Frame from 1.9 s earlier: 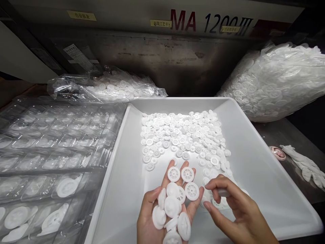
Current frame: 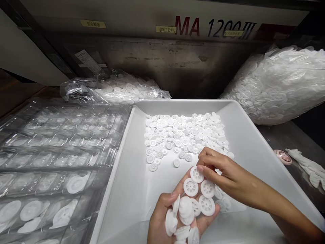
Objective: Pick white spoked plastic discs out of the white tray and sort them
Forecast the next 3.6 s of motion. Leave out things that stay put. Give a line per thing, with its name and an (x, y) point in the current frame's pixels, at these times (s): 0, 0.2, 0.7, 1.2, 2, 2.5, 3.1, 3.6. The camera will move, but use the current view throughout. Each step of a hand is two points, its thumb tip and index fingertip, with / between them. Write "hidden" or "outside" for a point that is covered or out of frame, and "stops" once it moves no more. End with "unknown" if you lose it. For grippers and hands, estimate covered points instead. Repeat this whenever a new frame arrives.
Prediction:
handful of white spoked plastic discs: (189, 205) (189, 205) (190, 206) (183, 212) (188, 208) (189, 207) (189, 206) (182, 215)
left hand: (179, 195)/(192, 173) (180, 196)/(189, 172) (177, 192)/(196, 170) (175, 187)/(187, 167) (177, 191)/(191, 168) (177, 196)/(190, 172) (178, 196)/(189, 174) (178, 182)/(189, 172)
right hand: (199, 167)/(207, 180) (203, 168)/(204, 179) (203, 166)/(205, 170) (201, 208)/(196, 210) (202, 171)/(201, 179) (201, 168)/(201, 177) (202, 157)/(206, 179) (189, 202)/(189, 204)

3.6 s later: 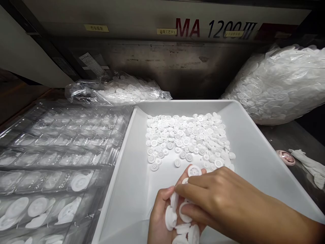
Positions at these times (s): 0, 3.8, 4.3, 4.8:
handful of white spoked plastic discs: (181, 213) (172, 202) (176, 201) (179, 200)
left hand: (178, 182)/(189, 172) (160, 191)/(161, 169) (165, 189)/(166, 167) (165, 187)/(169, 166)

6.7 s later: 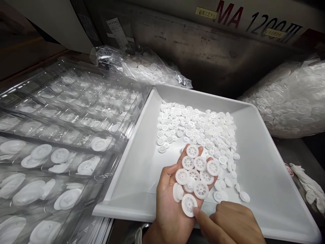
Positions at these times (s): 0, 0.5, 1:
left hand: (182, 163)/(186, 147) (179, 161)/(185, 146) (182, 162)/(193, 147)

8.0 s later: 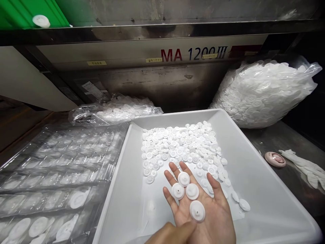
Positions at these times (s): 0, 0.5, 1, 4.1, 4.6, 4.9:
right hand: (208, 173)/(184, 164) (211, 172)/(178, 161) (213, 174)/(179, 161) unknown

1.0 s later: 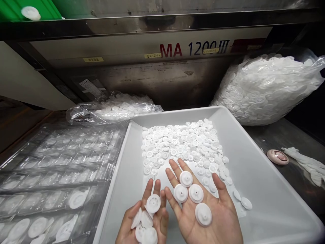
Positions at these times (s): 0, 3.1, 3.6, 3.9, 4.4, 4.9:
handful of white spoked plastic discs: (146, 220) hidden hidden hidden (171, 213) (170, 213)

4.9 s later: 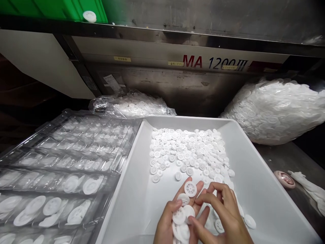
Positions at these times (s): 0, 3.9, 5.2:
handful of white spoked plastic discs: (183, 213) (184, 209) (186, 207)
left hand: (180, 197)/(188, 180) (185, 200)/(180, 184) (183, 198)/(182, 178)
right hand: (196, 214)/(199, 209) (198, 223)/(201, 211) (197, 222)/(199, 226)

